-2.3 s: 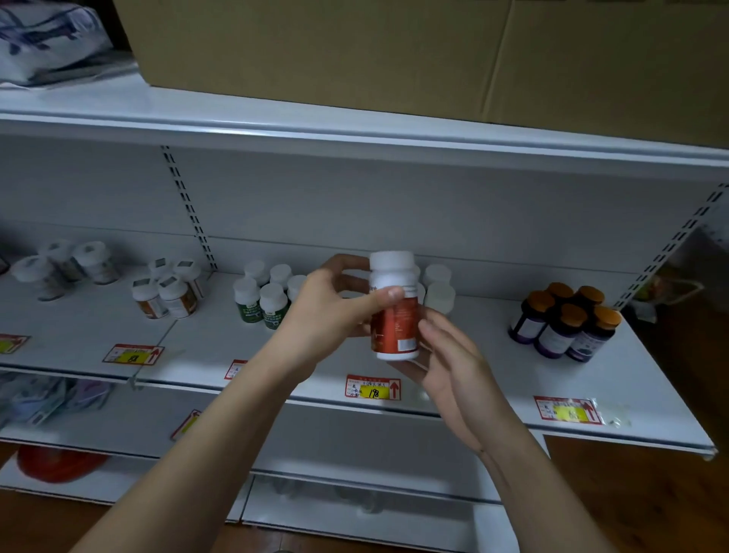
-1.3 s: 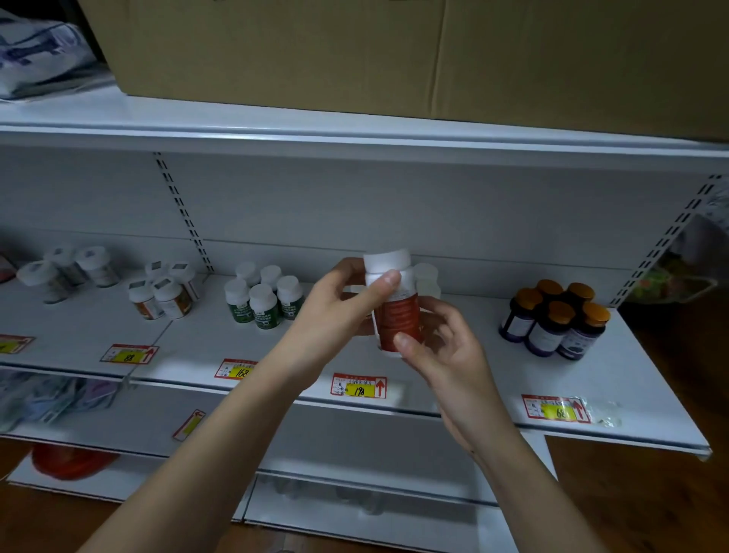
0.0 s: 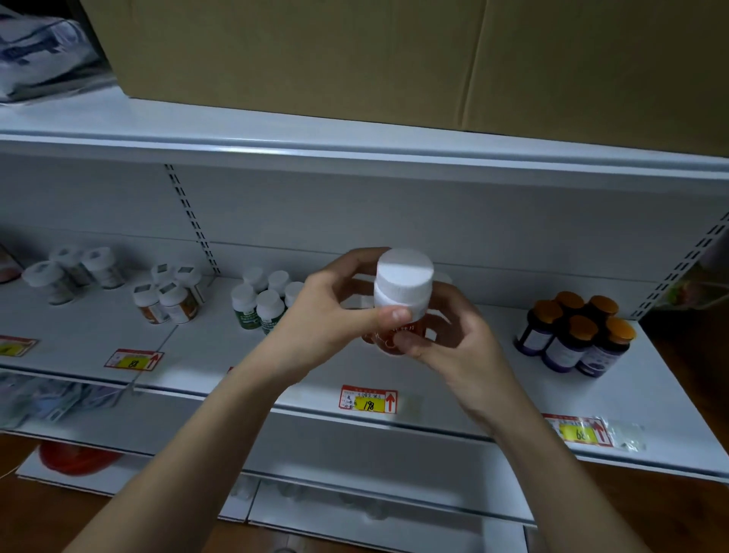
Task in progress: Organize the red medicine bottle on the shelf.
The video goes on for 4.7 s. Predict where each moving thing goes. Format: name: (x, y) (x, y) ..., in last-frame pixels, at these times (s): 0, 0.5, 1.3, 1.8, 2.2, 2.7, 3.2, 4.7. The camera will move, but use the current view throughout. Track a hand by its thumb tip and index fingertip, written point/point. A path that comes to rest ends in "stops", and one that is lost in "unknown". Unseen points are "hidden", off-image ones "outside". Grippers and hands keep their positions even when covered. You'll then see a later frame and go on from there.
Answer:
red-labeled white medicine bottle: (402, 300) (424, 313) (380, 308) (378, 316) (370, 316) (361, 297) (335, 294) (376, 282)
left hand: (410, 314)/(404, 259) (417, 358)/(438, 269) (370, 295)/(366, 258) (363, 270)/(368, 313) (357, 278)/(362, 291) (350, 320)/(346, 246) (335, 303)/(321, 271) (376, 272)/(374, 272)
right hand: (389, 340)/(402, 293) (404, 346)/(435, 277) (386, 307)/(397, 263) (385, 269)/(368, 307) (371, 276)/(366, 279) (358, 322)/(364, 280) (396, 360)/(390, 345) (439, 359)/(459, 340)

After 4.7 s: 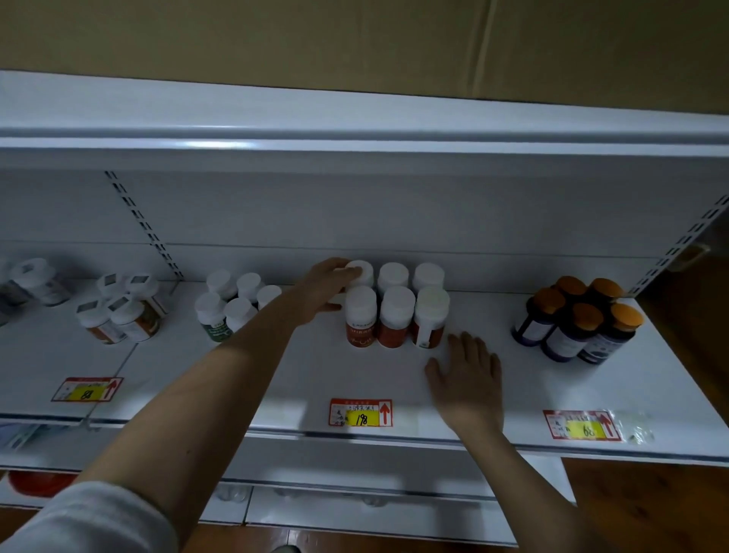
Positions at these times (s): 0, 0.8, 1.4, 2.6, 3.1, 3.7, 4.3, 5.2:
red-labeled white medicine bottle: (393, 277) (397, 274) (377, 260) (345, 392) (344, 384) (360, 375) (370, 352) (364, 332)
left hand: (359, 269)/(357, 267) (398, 280)/(402, 261) (364, 221)/(366, 196) (351, 370)/(339, 338) (350, 381)/(340, 337) (377, 378)/(355, 331) (380, 345)/(372, 320) (366, 387)/(364, 297)
right hand: (434, 359)/(454, 335) (433, 357)/(453, 333) (451, 334)/(445, 321) (366, 406)/(346, 380) (344, 422)/(361, 371) (354, 424)/(384, 365) (375, 389)/(390, 349) (363, 374)/(381, 308)

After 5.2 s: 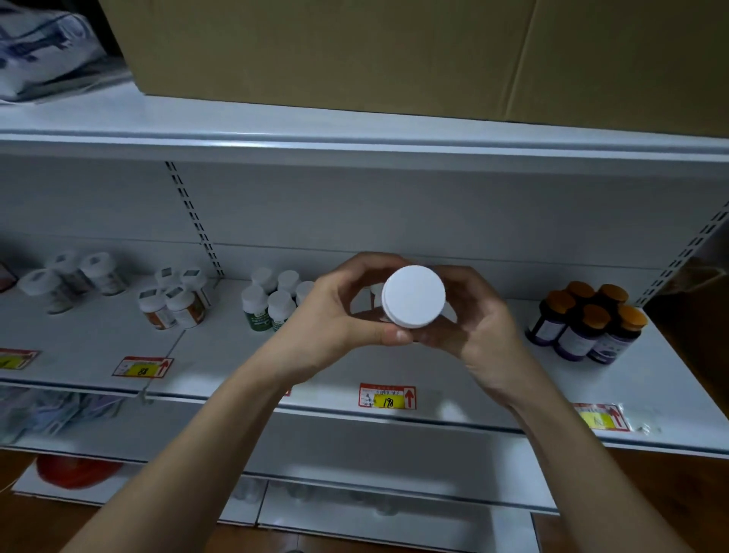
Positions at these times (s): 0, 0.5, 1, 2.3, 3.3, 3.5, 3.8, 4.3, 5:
red-labeled white medicine bottle: (412, 298) (414, 309) (407, 297) (409, 299) (410, 251) (414, 238) (416, 246) (418, 275) (422, 278)
left hand: (413, 341)/(413, 270) (394, 345)/(411, 278) (398, 310)/(396, 244) (410, 291)/(408, 244) (416, 239)/(410, 210) (420, 231)/(409, 205) (425, 242)/(426, 215) (421, 285)/(423, 262) (437, 299)/(430, 280)
right hand: (405, 339)/(422, 285) (407, 345)/(423, 286) (414, 321)/(422, 271) (417, 302)/(431, 248) (493, 332)/(489, 318) (476, 352)/(484, 338) stops

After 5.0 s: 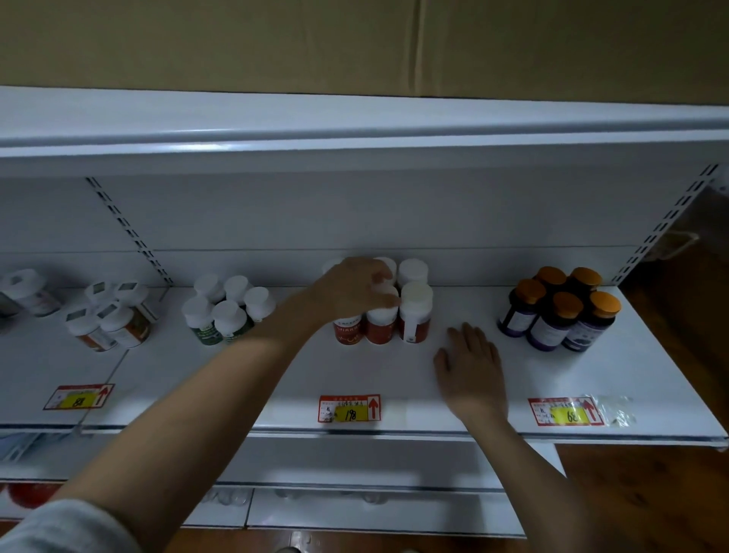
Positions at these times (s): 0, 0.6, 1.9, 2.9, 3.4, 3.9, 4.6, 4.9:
red-labeled white medicine bottle: (382, 316) (382, 298) (334, 333) (324, 320) (328, 329) (359, 323) (368, 322) (358, 304)
left hand: (396, 299)/(390, 277) (388, 290)/(382, 261) (328, 334)/(321, 304) (290, 330)/(283, 300) (308, 327)/(305, 296) (361, 327)/(353, 299) (364, 323)/(358, 295) (351, 337)/(342, 282)
right hand: (444, 351)/(453, 328) (446, 350)/(453, 328) (317, 381)/(343, 336) (332, 361)/(318, 327) (325, 369)/(332, 326) (355, 381)/(376, 323) (366, 336)/(369, 308) (346, 344)/(356, 296)

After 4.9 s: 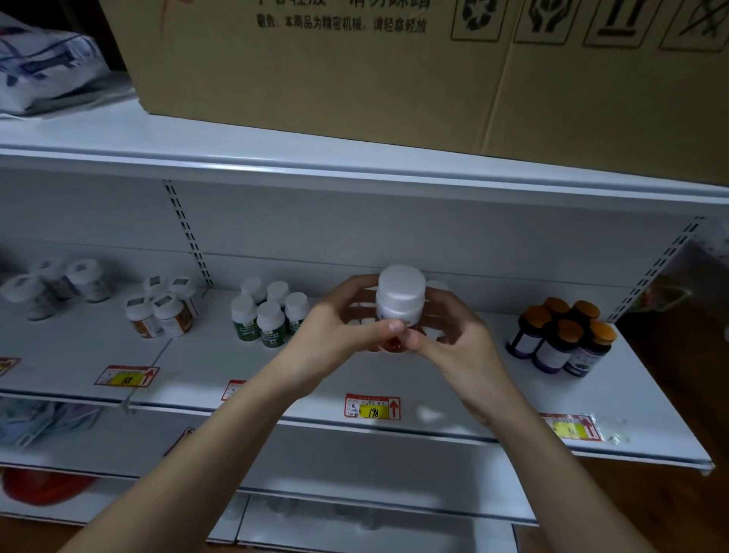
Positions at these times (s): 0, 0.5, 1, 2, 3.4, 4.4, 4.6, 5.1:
red-labeled white medicine bottle: (400, 307) (399, 313) (410, 307) (393, 312) (401, 335) hidden hidden hidden
left hand: (403, 327)/(394, 285) (392, 350)/(395, 280) (389, 335)/(405, 280) (383, 270)/(384, 317) (404, 341)/(393, 328) (443, 310)/(436, 300) (454, 307)/(438, 284) (455, 312)/(442, 286)
right hand: (396, 333)/(406, 296) (391, 343)/(414, 291) (400, 339)/(424, 291) (414, 267)/(386, 309) (454, 383)/(455, 376) (454, 378)/(454, 368) stops

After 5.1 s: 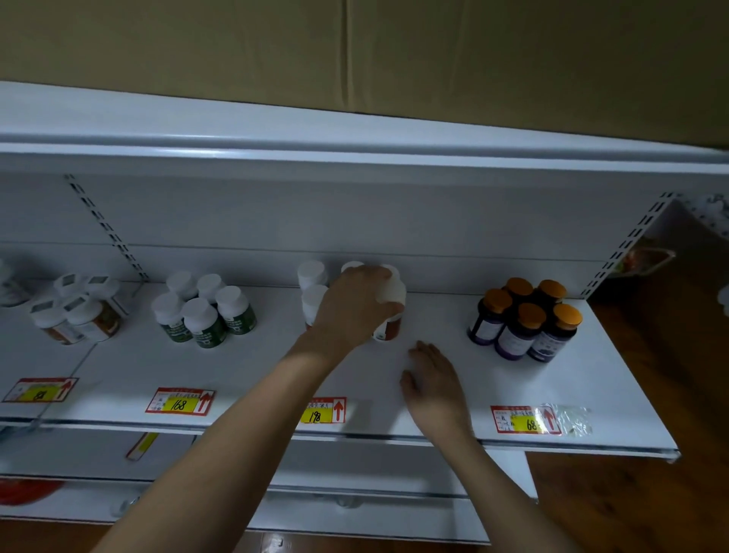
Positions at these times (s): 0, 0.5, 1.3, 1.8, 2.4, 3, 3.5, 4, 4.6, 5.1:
red-labeled white medicine bottle: (388, 310) (377, 307) (356, 317) (346, 308) (341, 309) (334, 318) (333, 326) (335, 319) (342, 299) (345, 325)
left hand: (400, 303)/(387, 273) (373, 270)/(363, 242) (355, 321)/(343, 281) (345, 318)/(332, 289) (321, 312)/(309, 294) (318, 315)/(314, 290) (328, 330)/(319, 290) (308, 380)/(309, 295) (310, 338)/(319, 263) (321, 302)/(335, 292)
right hand: (407, 372)/(408, 355) (394, 314)/(386, 282) (347, 338)/(361, 292) (350, 358)/(362, 304) (355, 347)/(342, 314) (355, 329)/(346, 313) (342, 343)/(336, 322) (335, 365)/(346, 303) (348, 343)/(341, 284) (356, 299)/(335, 303)

